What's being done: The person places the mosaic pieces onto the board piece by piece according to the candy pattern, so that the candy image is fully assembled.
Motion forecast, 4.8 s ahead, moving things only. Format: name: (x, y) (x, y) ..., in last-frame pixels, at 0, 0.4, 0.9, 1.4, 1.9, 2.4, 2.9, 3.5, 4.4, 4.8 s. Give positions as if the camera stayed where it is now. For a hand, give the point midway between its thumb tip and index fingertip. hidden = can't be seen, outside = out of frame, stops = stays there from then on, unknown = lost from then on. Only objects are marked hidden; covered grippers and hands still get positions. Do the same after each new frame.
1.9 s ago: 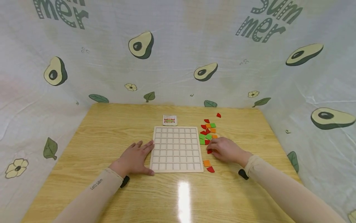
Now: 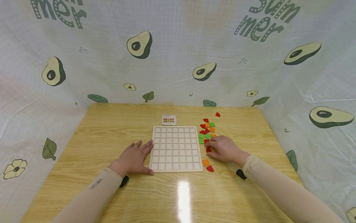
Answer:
red quarter-circle mosaic piece: (209, 149) (208, 149) (209, 149) (209, 150) (207, 149) (208, 148) (208, 148) (208, 147) (189, 137) (171, 135)
right hand: (208, 152) (208, 153) (209, 150) (209, 150) (208, 151) (207, 149) (208, 151) (208, 150) (189, 139) (170, 138)

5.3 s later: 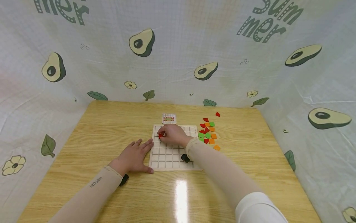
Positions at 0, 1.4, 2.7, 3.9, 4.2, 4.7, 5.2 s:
right hand: (159, 137) (156, 140) (168, 138) (206, 142) (206, 142) (207, 145) (209, 147)

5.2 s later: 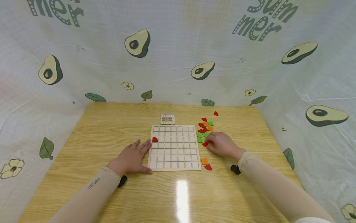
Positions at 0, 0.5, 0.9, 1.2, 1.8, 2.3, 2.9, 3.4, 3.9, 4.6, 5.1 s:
red quarter-circle mosaic piece: (205, 144) (207, 145) (207, 147) (207, 147) (207, 145) (199, 137) (166, 135) (161, 138) stops
right hand: (208, 147) (207, 148) (209, 148) (208, 149) (209, 148) (199, 140) (167, 137) (161, 140) (160, 141) (177, 137) (213, 140)

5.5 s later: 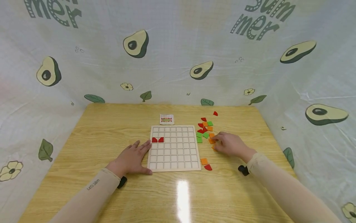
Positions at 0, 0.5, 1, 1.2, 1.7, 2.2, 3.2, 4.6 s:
orange square mosaic piece: (214, 147) (215, 147) (215, 147) (215, 147) (210, 143) (177, 137) (167, 139) (167, 139)
right hand: (215, 146) (217, 149) (217, 149) (217, 149) (211, 144) (178, 138) (167, 140) (213, 143)

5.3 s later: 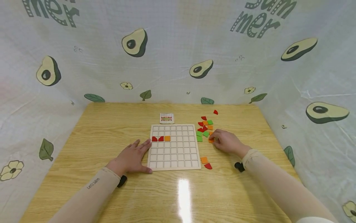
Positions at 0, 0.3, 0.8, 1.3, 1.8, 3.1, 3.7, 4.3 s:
orange square mosaic piece: (211, 141) (212, 140) (210, 141) (187, 137) (174, 138) stops
right hand: (213, 143) (213, 143) (212, 142) (187, 138) (174, 139) (195, 144) (214, 144) (208, 135)

